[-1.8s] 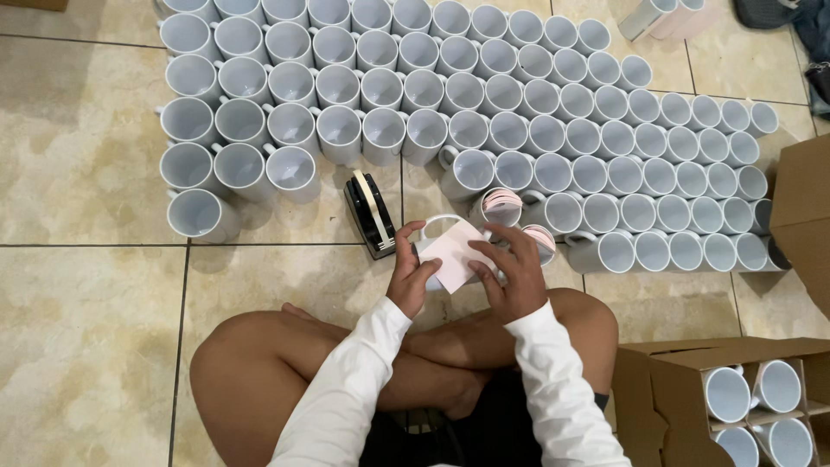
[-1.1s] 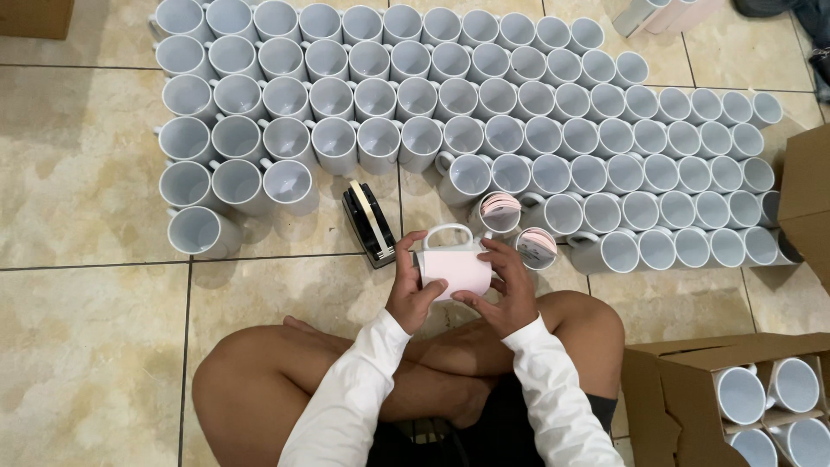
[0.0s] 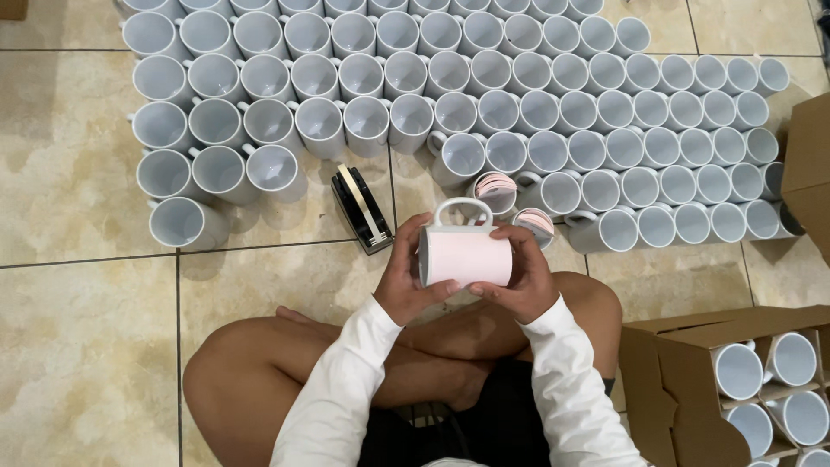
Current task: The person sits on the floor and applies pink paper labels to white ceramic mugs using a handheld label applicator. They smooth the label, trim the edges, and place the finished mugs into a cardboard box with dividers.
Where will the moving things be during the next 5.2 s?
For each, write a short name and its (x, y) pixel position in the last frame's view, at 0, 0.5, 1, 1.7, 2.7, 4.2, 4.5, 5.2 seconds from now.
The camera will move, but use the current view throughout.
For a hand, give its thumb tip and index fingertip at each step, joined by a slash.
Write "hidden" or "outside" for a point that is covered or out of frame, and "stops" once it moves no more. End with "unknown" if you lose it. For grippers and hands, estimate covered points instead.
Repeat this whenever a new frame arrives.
white ceramic mug: (464, 256) (465, 258) (465, 259) (463, 268) (461, 271) (311, 227) (319, 231) (356, 245)
pink paper label: (468, 259) (468, 262) (468, 264) (467, 275) (465, 276) (313, 232) (321, 236) (362, 253)
left hand: (458, 290)/(427, 217) (451, 292)/(430, 223) (447, 294)/(428, 226) (448, 308)/(440, 252) (450, 309)/(437, 254) (314, 272)/(271, 224) (323, 276)/(284, 226) (358, 287)/(334, 235)
right hand: (472, 292)/(498, 238) (484, 283)/(499, 241) (484, 291)/(502, 245) (480, 302)/(497, 254) (482, 302)/(494, 253) (392, 256)/(406, 240) (396, 251)/(409, 242) (387, 222)/(387, 217)

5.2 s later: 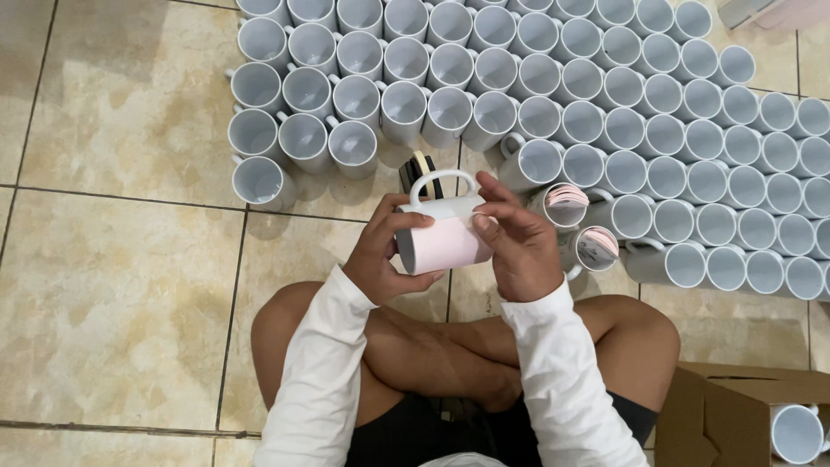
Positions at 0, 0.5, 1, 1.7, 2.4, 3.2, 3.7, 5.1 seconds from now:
white ceramic mug: (444, 235) (447, 238) (449, 241) (415, 216) (402, 204) (412, 202) (433, 216) (428, 223)
pink paper label: (449, 244) (455, 247) (456, 251) (421, 220) (406, 207) (415, 205) (436, 220) (427, 216)
left hand: (438, 277)/(427, 222) (442, 277)/(437, 228) (444, 280)/(439, 234) (414, 256)/(389, 202) (405, 241)/(369, 193) (414, 243)/(378, 193) (432, 253)/(400, 204) (421, 246)/(396, 185)
right hand: (478, 218)/(478, 213) (458, 226)/(463, 213) (457, 224)/(476, 194) (475, 216)/(482, 196) (444, 235)/(448, 228) (466, 239)/(496, 241) (447, 248)/(490, 252) (445, 260)/(483, 207)

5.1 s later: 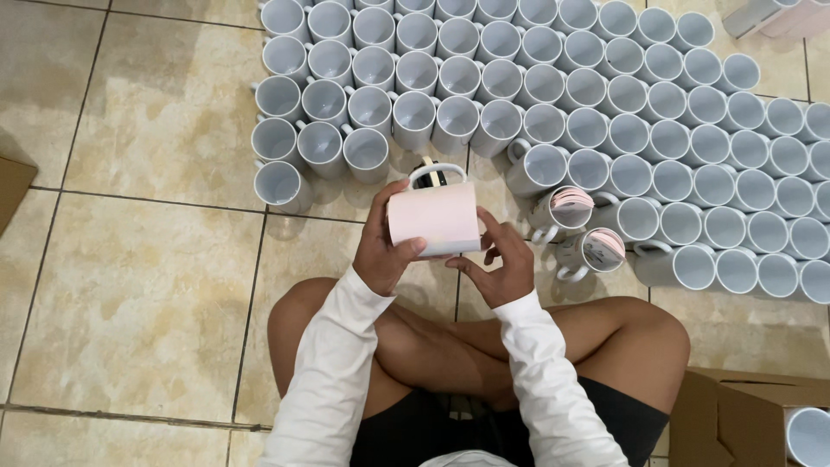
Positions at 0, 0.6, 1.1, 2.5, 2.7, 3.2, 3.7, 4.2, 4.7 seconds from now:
white ceramic mug: (434, 221) (492, 236) (492, 252) (527, 247) (520, 228) (513, 235) (509, 238) (511, 242) (513, 249)
pink paper label: (433, 214) (499, 214) hidden hidden hidden hidden hidden hidden hidden
pink paper label: hidden hidden hidden (616, 237) (546, 218) (514, 237) (509, 242) (513, 246) (520, 254)
left hand: (428, 242)/(405, 185) (476, 263)/(461, 246) (483, 248)/(486, 234) (505, 230)/(508, 229) (506, 226)/(505, 215) (490, 236)/(496, 213) (494, 249)/(498, 218) (496, 254)/(500, 221) (503, 281)/(487, 200)
right hand: (451, 257)/(487, 206) (474, 273)/(521, 215) (517, 288)/(527, 241) (613, 253)/(618, 246) (519, 249)/(529, 238) (520, 251)/(533, 220) (519, 259)/(531, 227) (525, 270)/(537, 233) (529, 279)/(547, 244)

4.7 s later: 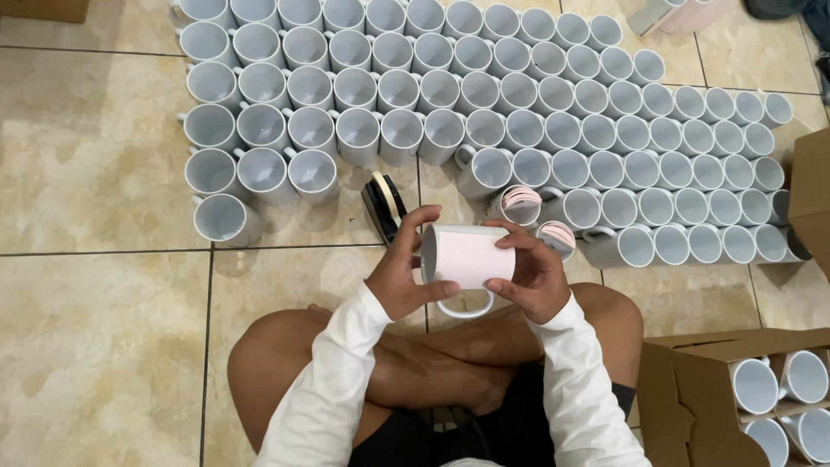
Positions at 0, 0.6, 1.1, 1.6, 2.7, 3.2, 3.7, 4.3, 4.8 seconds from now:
white ceramic mug: (467, 257) (464, 261) (462, 260) (462, 261) (460, 262) (388, 235) (303, 200) (314, 201) (348, 214)
pink paper label: (475, 261) (470, 265) (466, 263) (466, 265) (464, 266) (390, 239) (304, 199) (315, 200) (349, 216)
left hand: (461, 291)/(435, 212) (463, 298)/(447, 234) (458, 299)/(447, 236) (457, 304)/(444, 238) (457, 300)/(440, 239) (396, 271)/(355, 217) (319, 224)/(260, 193) (329, 223)/(275, 189) (357, 245)/(310, 202)
right hand: (487, 285)/(498, 247) (485, 289)/(492, 250) (484, 284)/(491, 244) (483, 285)/(493, 241) (481, 289)/(490, 242) (452, 235)/(450, 200) (412, 241)/(413, 237) (414, 250)/(415, 246) (435, 265)/(441, 251)

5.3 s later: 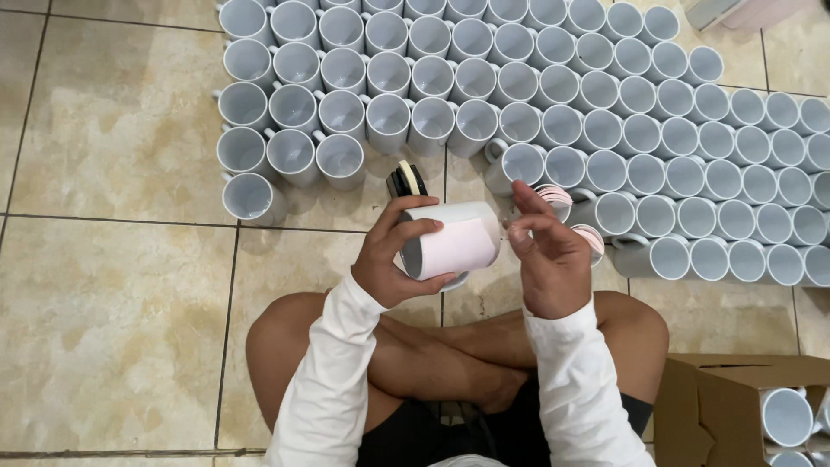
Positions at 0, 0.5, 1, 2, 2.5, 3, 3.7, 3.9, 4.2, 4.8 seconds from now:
white ceramic mug: (449, 240) (456, 249) (452, 248) (356, 188) (364, 191) (398, 200) (425, 216) (428, 219) (436, 220) (456, 234)
pink paper label: (456, 248) (464, 258) (461, 257) (361, 186) (368, 188) (402, 201) (433, 218) (436, 220) (442, 221) (465, 236)
left hand: (453, 277)/(440, 227) (463, 285)/(461, 241) (460, 283)/(456, 240) (377, 211)/(323, 173) (378, 216)/(328, 176) (409, 233)/(364, 187) (442, 251)/(403, 203) (443, 255)/(405, 207) (447, 254)/(409, 205) (466, 265)/(440, 218)
right hand: (510, 229)/(513, 228) (470, 237)/(474, 224) (460, 235)/(492, 198) (437, 231)/(435, 229) (441, 245)/(460, 237) (467, 239)/(508, 228) (447, 235)/(496, 220) (448, 239)/(496, 224) (457, 241)/(485, 212) (474, 266)/(484, 259)

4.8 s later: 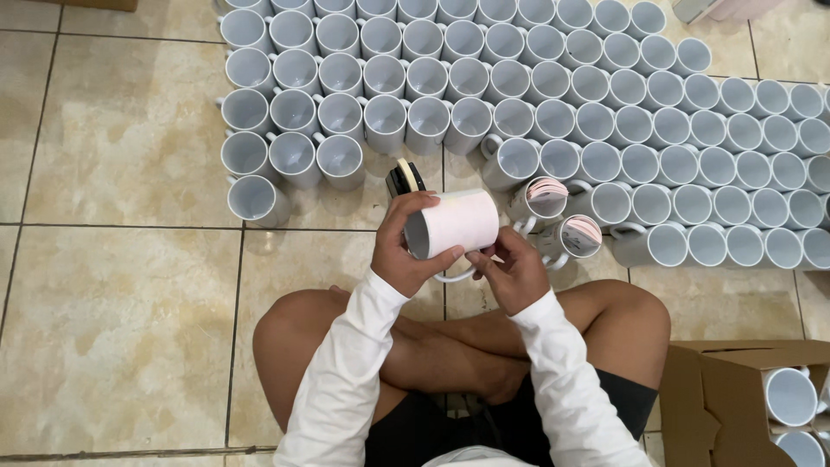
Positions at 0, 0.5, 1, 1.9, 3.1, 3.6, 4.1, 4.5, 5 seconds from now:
white ceramic mug: (451, 223) (508, 277) (716, 336) outside outside outside outside outside outside
left hand: (462, 251)/(435, 207) (513, 298)/(520, 242) (721, 366)/(772, 310) outside outside outside outside outside outside
right hand: (471, 255)/(480, 249) (508, 269)/(514, 242) (738, 326)/(727, 314) outside outside outside outside outside outside

